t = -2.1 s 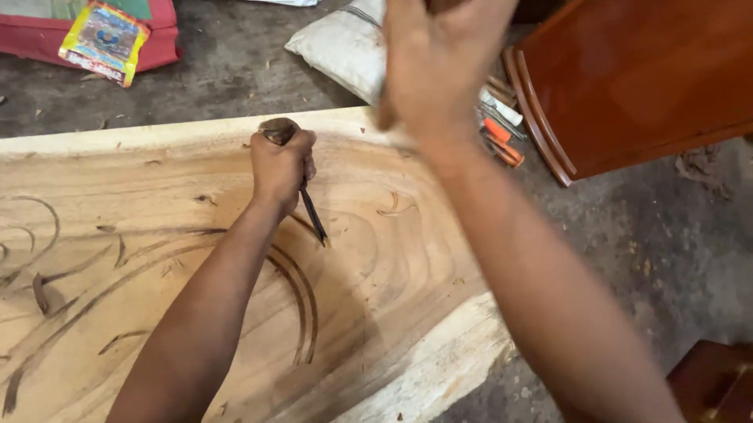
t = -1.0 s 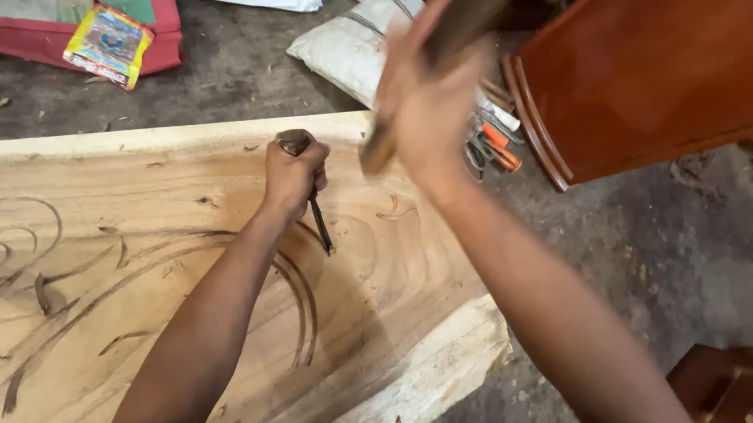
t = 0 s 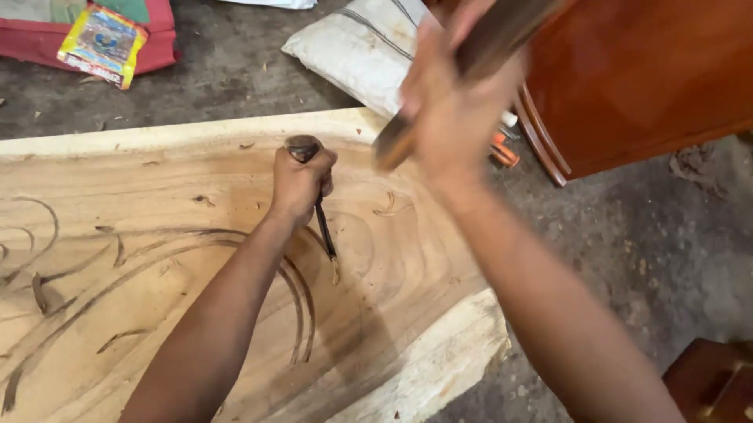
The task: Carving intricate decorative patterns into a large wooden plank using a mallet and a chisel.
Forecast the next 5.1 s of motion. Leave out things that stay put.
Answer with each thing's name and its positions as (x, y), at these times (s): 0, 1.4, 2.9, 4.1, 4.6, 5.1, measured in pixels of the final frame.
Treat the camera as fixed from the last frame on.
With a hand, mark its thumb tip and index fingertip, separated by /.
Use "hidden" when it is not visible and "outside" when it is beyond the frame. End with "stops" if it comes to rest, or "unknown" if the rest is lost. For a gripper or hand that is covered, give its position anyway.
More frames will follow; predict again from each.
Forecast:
wooden-handled steel chisel: (318, 200) (324, 216) (337, 220) (352, 235) (352, 236) (354, 241)
red-headed ball-peen hammer: (492, 41) (418, 81) (414, 137) (561, 121) (583, 117) (589, 128)
left hand: (335, 154)/(325, 167) (346, 172)/(337, 181) (361, 186)/(349, 191) (381, 204)/(368, 213) stops
right hand: (419, 56)/(432, 54) (410, 104)/(417, 92) (442, 146)/(444, 136) (449, 165)/(456, 163) (473, 164)/(482, 162) (484, 164)/(492, 168)

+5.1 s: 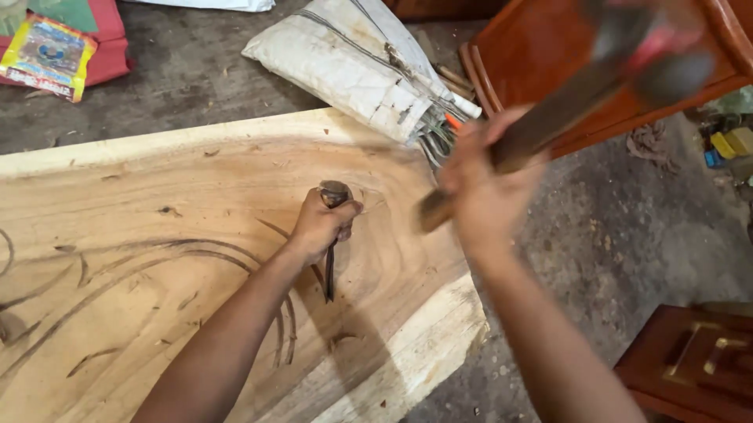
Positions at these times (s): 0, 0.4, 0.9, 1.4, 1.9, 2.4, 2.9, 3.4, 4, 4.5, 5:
wooden-handled steel chisel: (332, 241) (338, 251) (340, 253) (344, 258) (345, 263) (354, 271) (356, 275) (361, 279) (364, 286) (359, 292) (359, 296)
red-headed ball-peen hammer: (553, 115) (490, 139) (508, 154) (492, 176) (477, 188) (485, 216) (468, 229) (474, 243) (557, 223) (563, 235) (560, 245)
left hand: (361, 205)/(348, 214) (368, 215)/(356, 224) (374, 222)/(359, 231) (375, 227)/(359, 236) (376, 232)/(363, 239) (386, 243)/(377, 247) (390, 250)/(383, 252) (395, 260)/(390, 257) (401, 264)/(385, 265) (402, 271)/(388, 272) (405, 276)/(387, 274)
right hand: (454, 157)/(461, 161) (454, 179)/(459, 171) (481, 174)/(486, 173) (468, 194)/(484, 193) (472, 206)/(482, 190) (478, 223)/(484, 216) (472, 251)/(471, 232) (476, 252)/(481, 245) (496, 243)/(506, 235) (498, 249)/(507, 239) (503, 265)/(505, 258)

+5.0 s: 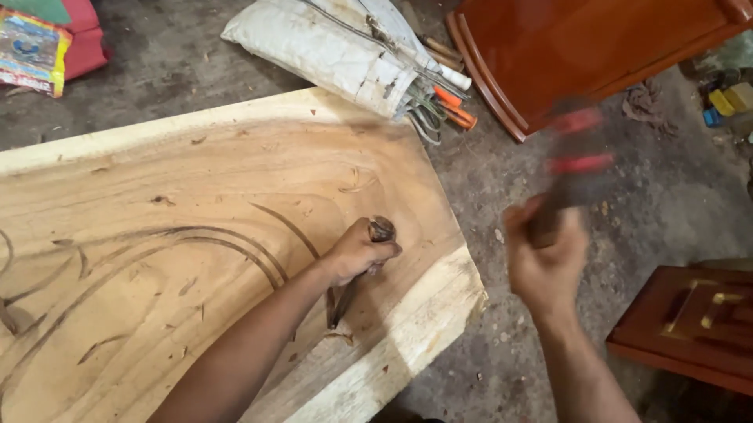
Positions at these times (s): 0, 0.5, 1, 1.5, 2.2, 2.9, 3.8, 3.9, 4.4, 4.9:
wooden-handled steel chisel: (356, 274) (357, 278) (362, 285) (363, 291) (367, 294) (365, 303) (369, 315) (372, 313) (372, 317) (368, 323)
red-headed ball-peen hammer: (553, 209) (549, 222) (565, 242) (553, 261) (465, 305) (493, 317) (481, 324) (539, 308) (489, 328) (453, 331)
left hand: (401, 251)/(383, 251) (401, 259)/(385, 258) (407, 269)/(390, 268) (410, 278)/(394, 276) (413, 285)/(400, 284) (415, 300)/(408, 296) (419, 315)/(403, 306) (420, 316)/(399, 305) (421, 322)/(404, 310) (417, 334)/(401, 324)
right hand: (497, 234)/(499, 226) (496, 239)/(500, 226) (508, 261)/(511, 259) (509, 268)/(509, 254) (467, 296)/(466, 287) (487, 315)/(480, 292) (475, 330)/(479, 313) (497, 314)/(504, 306) (462, 331)/(467, 331) (439, 340)/(451, 333)

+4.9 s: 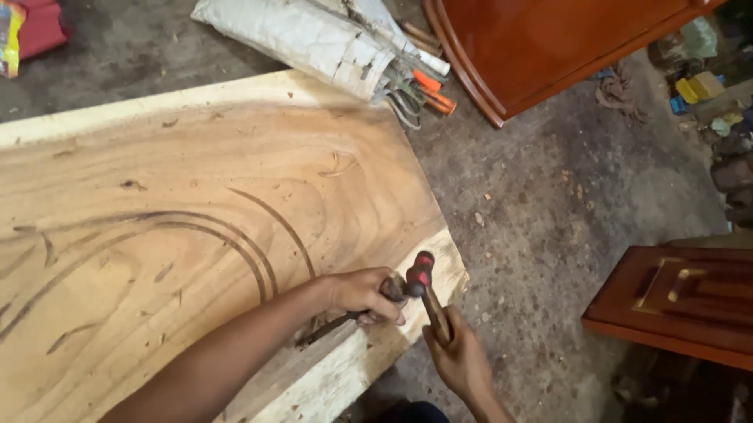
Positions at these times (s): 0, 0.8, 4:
wooden-handled steel chisel: (352, 313) (133, 354) outside
red-headed ball-peen hammer: (438, 317) (387, 319) (387, 319)
left hand: (401, 321)/(385, 312) (227, 353)/(223, 334) outside
right hand: (424, 328)/(436, 320) (291, 351)/(301, 344) unknown

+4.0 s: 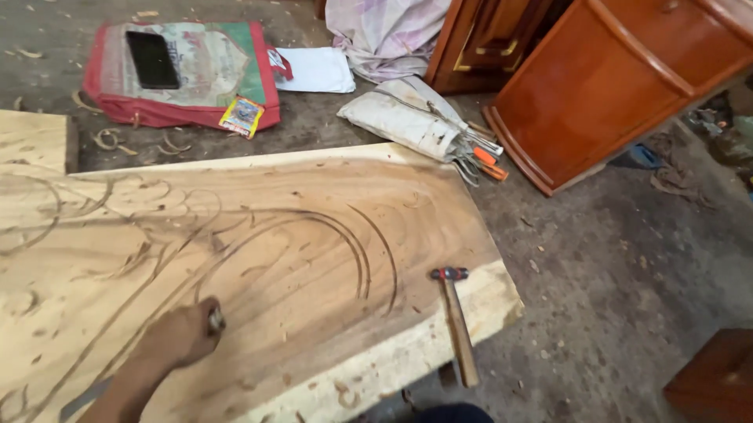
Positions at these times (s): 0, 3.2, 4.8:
wooden-handled steel chisel: (144, 365) hidden (226, 250)
red-headed ball-peen hammer: (458, 323) (419, 291) (423, 332)
left hand: (216, 328)/(216, 314) (336, 410)/(349, 391) (276, 236)/(274, 240)

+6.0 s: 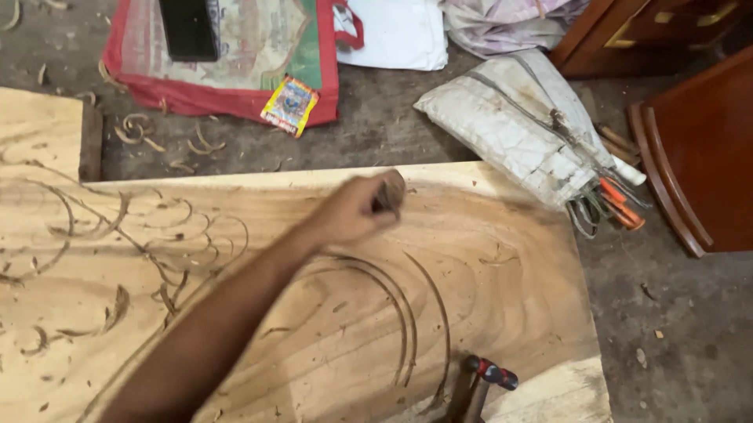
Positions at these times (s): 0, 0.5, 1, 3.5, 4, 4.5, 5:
wooden-handled steel chisel: (329, 223) (302, 197) (233, 219) hidden (246, 263) (281, 200) (274, 219)
red-headed ball-peen hammer: hidden hidden hidden (469, 347) (469, 347) (462, 298) (454, 243)
left hand: (400, 223)/(399, 210) (362, 198)/(361, 184) (317, 230)/(295, 180) unknown

